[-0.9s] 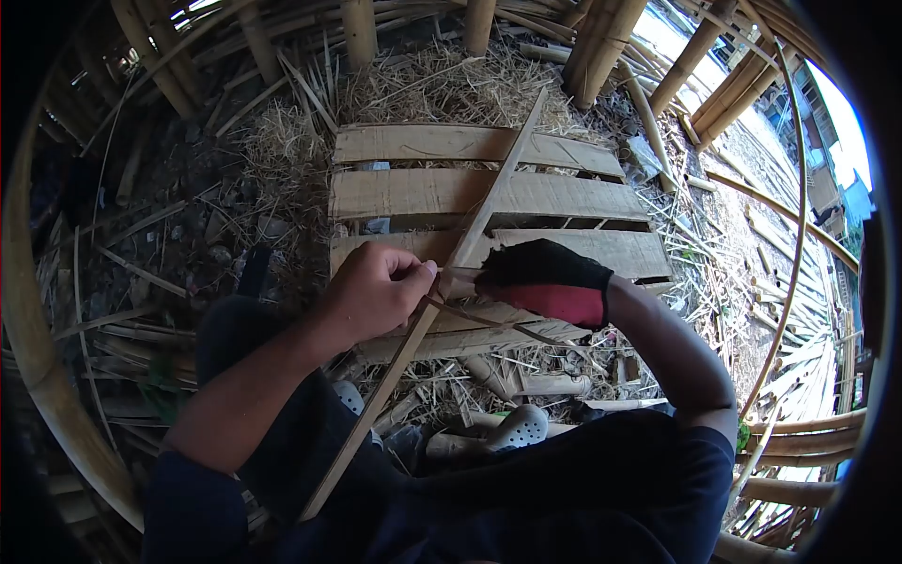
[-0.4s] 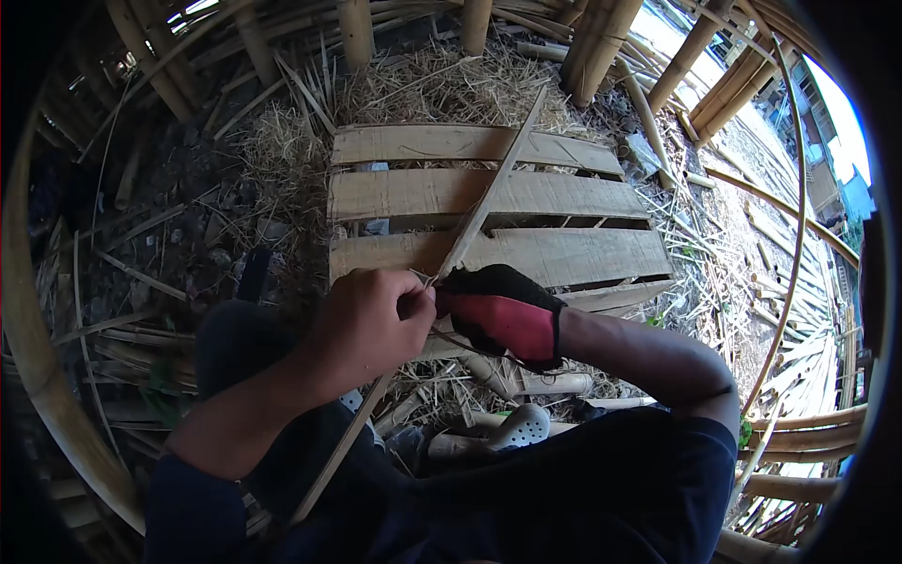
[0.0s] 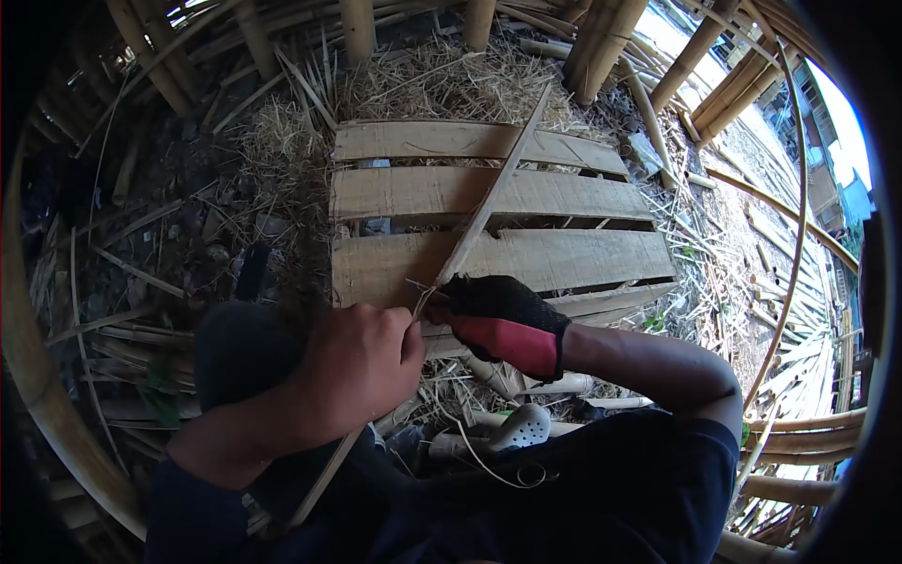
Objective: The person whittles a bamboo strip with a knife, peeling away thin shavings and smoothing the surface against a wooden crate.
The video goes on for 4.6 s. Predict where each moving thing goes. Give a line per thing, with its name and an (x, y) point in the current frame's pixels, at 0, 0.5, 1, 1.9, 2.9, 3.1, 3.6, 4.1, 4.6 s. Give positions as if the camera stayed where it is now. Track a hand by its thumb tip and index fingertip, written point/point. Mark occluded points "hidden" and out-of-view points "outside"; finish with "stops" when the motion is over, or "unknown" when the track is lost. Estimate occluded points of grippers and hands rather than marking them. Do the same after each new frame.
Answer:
small whittling knife: (435, 293) hidden hidden hidden (438, 279) (434, 290) (634, 71) (560, 150) hidden
thin curled bamboo shaving: (471, 448) (461, 456) (451, 459) (443, 457) (443, 425) (443, 426) hidden hidden hidden
left hand: (415, 333)/(398, 344) (426, 356)/(408, 360) (423, 362)/(406, 368) (424, 365)/(405, 370) (431, 330)/(430, 324) (435, 345)/(422, 341) (431, 350)/(408, 317) (417, 349)/(418, 299) (417, 356)/(425, 313)
right hand: (447, 332)/(435, 318) (457, 339)/(435, 332) (460, 344)/(443, 322) (464, 334)/(448, 316) (443, 304)/(435, 295) (445, 311)/(431, 288) (617, 72)/(605, 74) (560, 171)/(554, 159) (517, 247)/(499, 224)

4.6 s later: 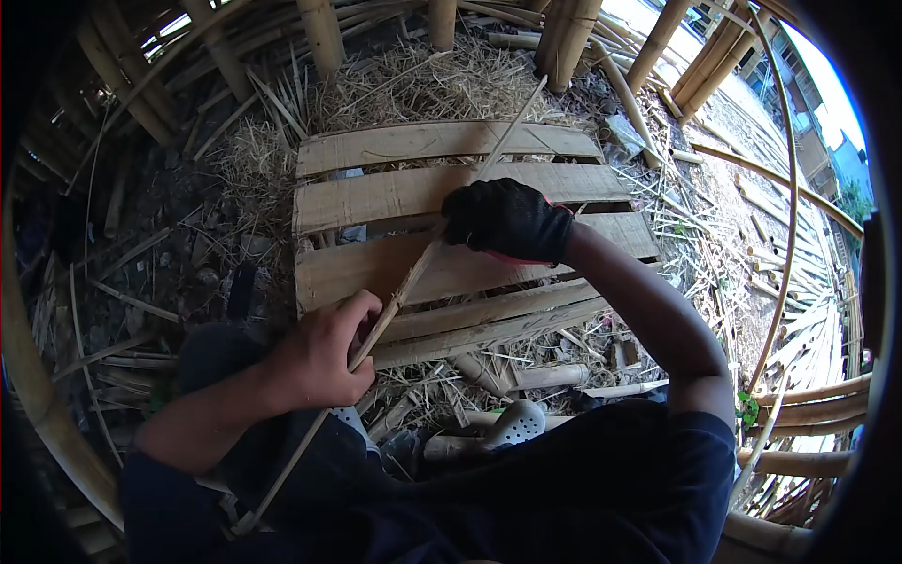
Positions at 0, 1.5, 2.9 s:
long bamboo strip: (397, 299) (408, 233) (436, 270)
small whittling knife: hidden (472, 188) (493, 170)
left hand: (373, 360)/(378, 317) (286, 495)/(295, 508) (378, 339)/(387, 373)
right hand: (474, 242)/(454, 222) (476, 196)/(480, 181) (511, 188)/(497, 177)

